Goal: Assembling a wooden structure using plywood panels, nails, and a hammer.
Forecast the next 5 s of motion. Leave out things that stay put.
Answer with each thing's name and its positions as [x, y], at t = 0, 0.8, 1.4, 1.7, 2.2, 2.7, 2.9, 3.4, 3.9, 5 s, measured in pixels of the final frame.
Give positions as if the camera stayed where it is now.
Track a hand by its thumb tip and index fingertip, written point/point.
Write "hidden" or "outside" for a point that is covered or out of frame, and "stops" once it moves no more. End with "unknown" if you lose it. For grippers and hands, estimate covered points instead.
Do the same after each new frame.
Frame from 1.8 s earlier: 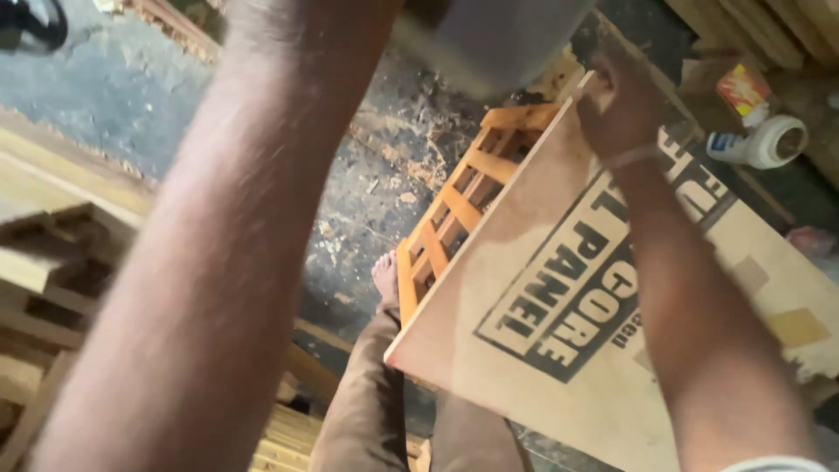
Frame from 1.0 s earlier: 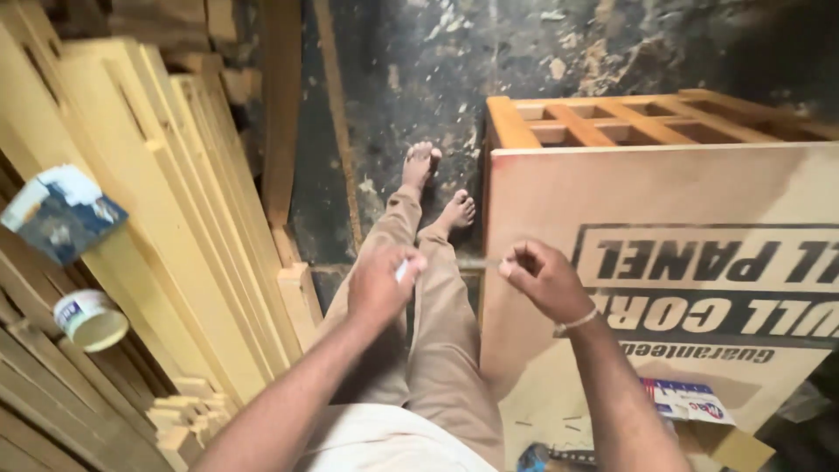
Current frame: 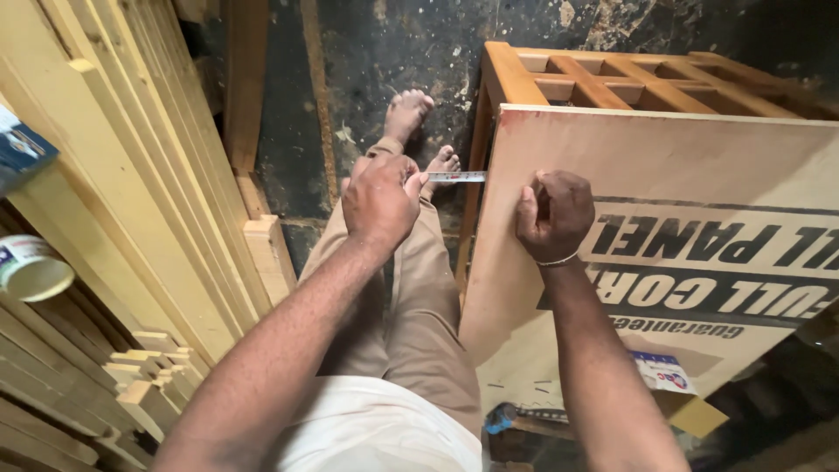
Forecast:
blue and white tape measure: [391, 189] [454, 402] [400, 402] [408, 396] [412, 396] [384, 397] [384, 425] [471, 432] [447, 464] [493, 439]
left hand: [426, 177]/[413, 173] [478, 397]/[477, 393] [473, 411]/[490, 416] [473, 410]/[491, 414] [473, 411]/[489, 413] [480, 411]/[494, 419] [480, 416]/[496, 420] [486, 435]/[498, 420] [458, 435]/[446, 430] [476, 417]/[484, 418]
right hand: [531, 185]/[541, 173] [469, 391]/[466, 378] [414, 397]/[409, 395] [422, 393]/[418, 389] [427, 393]/[424, 391] [400, 388]/[392, 389] [405, 416]/[402, 407] [480, 426]/[485, 414] outside [500, 431]/[495, 433]

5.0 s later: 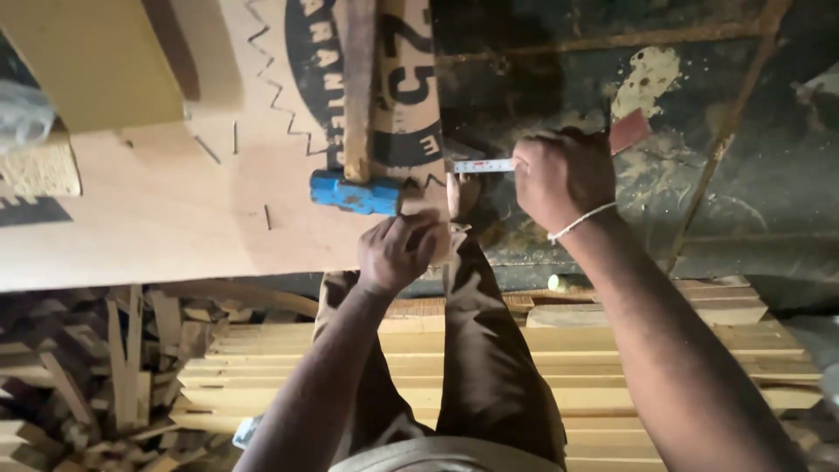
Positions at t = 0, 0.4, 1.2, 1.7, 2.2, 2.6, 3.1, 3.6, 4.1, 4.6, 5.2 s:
blue and white tape measure: [551, 173] [554, 170] [45, 340] outside outside outside outside outside outside outside outside
left hand: [429, 232]/[427, 218] [437, 231]/[434, 217] [12, 317]/[28, 308] outside outside outside outside outside outside outside outside
right hand: [523, 156]/[526, 172] [523, 157]/[527, 167] [39, 305]/[63, 299] outside outside outside outside outside outside outside outside

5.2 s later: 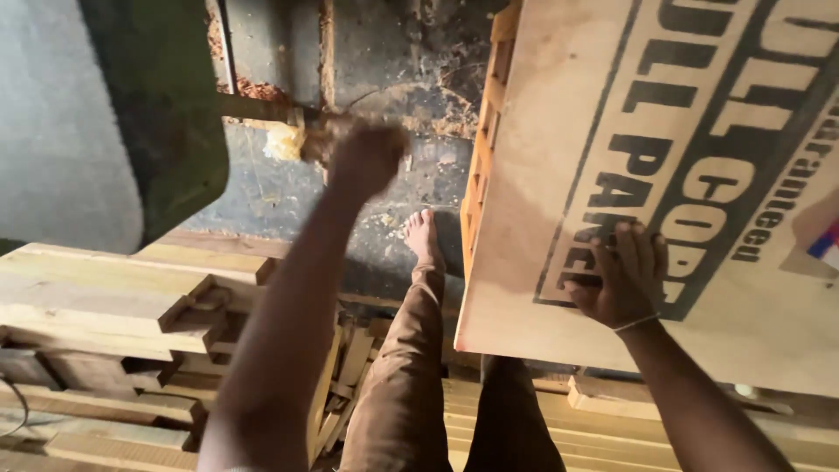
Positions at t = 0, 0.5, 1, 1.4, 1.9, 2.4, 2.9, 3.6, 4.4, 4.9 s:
blue and white tape measure: [375, 152] [400, 249] [389, 282] [389, 312] [391, 320] [390, 323] [410, 317] outside [781, 443] hidden
left hand: [399, 134]/[400, 140] [423, 249]/[424, 248] [411, 276]/[409, 277] [411, 311]/[410, 307] [412, 318]/[410, 314] [410, 319]/[410, 316] [408, 291]/[417, 286] outside/[788, 466] outside outside
right hand: [568, 284]/[596, 238] [563, 279]/[593, 238] [564, 277]/[592, 233] [565, 273]/[592, 229] [566, 271]/[593, 225] [567, 271]/[592, 225] [580, 328]/[606, 306] outside [785, 311]/[781, 313] unknown

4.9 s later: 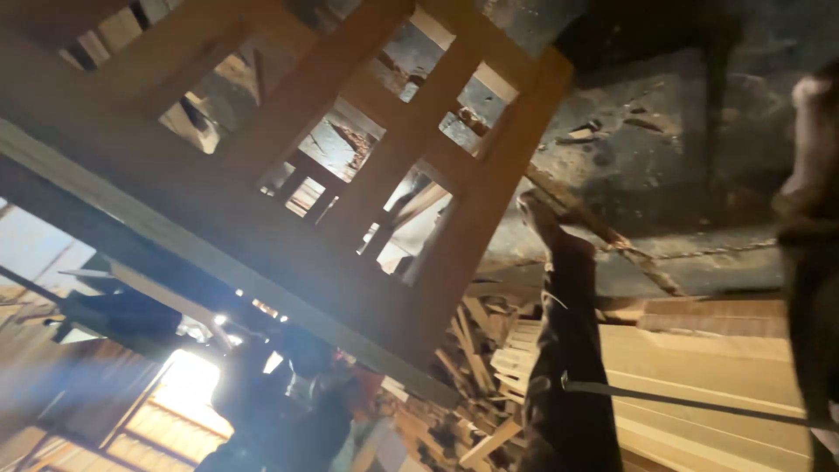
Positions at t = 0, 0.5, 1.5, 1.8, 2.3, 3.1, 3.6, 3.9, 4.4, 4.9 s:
blue and white tape measure: hidden hidden outside outside outside [288, 366] stops
blue-headed hammer with wooden handle: [261, 376] [261, 376] [261, 376] [261, 376] [261, 376] [258, 387] [295, 351] [641, 392] [137, 293] [101, 268]
left hand: [337, 420]/[280, 382] [303, 321]/[220, 276] [294, 352]/[238, 327] [303, 343]/[246, 321] [307, 401]/[288, 383] [369, 399]/[360, 386] [428, 440]/[431, 421] outside [475, 447]/[497, 434] [404, 342]/[423, 322]

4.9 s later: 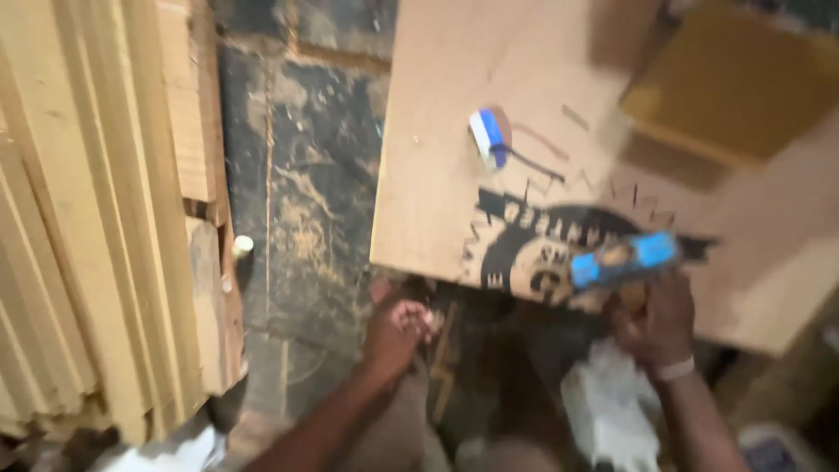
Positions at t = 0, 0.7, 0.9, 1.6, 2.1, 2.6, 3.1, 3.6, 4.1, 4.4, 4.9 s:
blue-headed hammer with wooden handle: [624, 262] [657, 241] [645, 223] [608, 240] [601, 256] [592, 258] [595, 254] [557, 277] [540, 263] [569, 219] [570, 238]
small metal nail: hidden [479, 246] [459, 260] [459, 268] [458, 278] [459, 252] [457, 284] [457, 275] [447, 266] [441, 260] [457, 278]
left hand: [428, 311]/[427, 311] [473, 260]/[476, 255] [461, 264]/[465, 262] [469, 262]/[470, 262] [463, 270]/[469, 277] [464, 245]/[470, 248] [459, 281]/[455, 279] [463, 273]/[456, 273] [451, 284]/[443, 283] [449, 255]/[442, 254] [454, 270]/[455, 261]
right hand: [615, 292]/[631, 260] [622, 276]/[642, 253] [620, 263]/[645, 244] [598, 276]/[614, 253] [589, 289]/[604, 273] [587, 287]/[599, 272] [590, 284]/[609, 271] [561, 314]/[573, 277] [560, 288]/[564, 250] [582, 264]/[589, 231] [582, 274]/[583, 242]

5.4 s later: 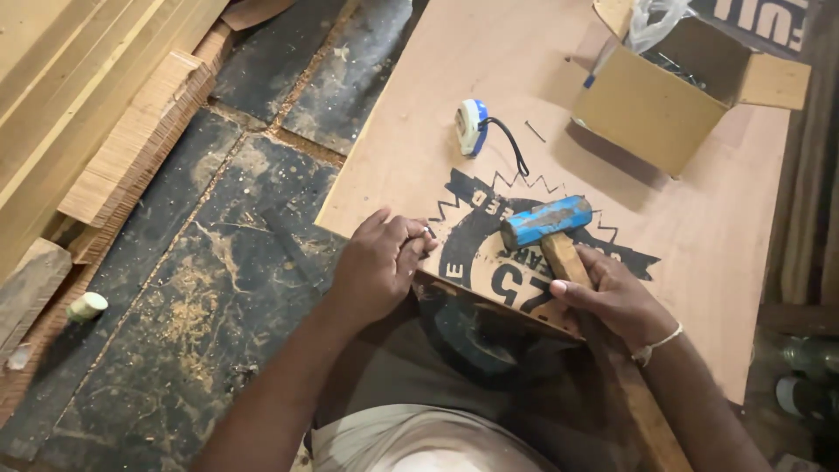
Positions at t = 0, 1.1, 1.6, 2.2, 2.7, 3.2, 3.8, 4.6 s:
blue-headed hammer with wooden handle: [547, 222] [553, 221] [550, 223] [556, 219] [476, 212] [496, 180] [507, 162] [479, 212]
left hand: [421, 240]/[421, 234] [439, 236]/[437, 225] [438, 234]/[435, 223] [438, 238]/[437, 225] [436, 244]/[434, 231] [426, 250]/[423, 239] [402, 239]/[418, 247] [409, 242]/[426, 246]
right hand: [555, 285]/[550, 265] [558, 284]/[558, 268] [554, 284]/[552, 267] [572, 362]/[566, 326] [540, 359]/[558, 283] [546, 349]/[568, 274] [547, 340]/[571, 273] [529, 341]/[538, 278]

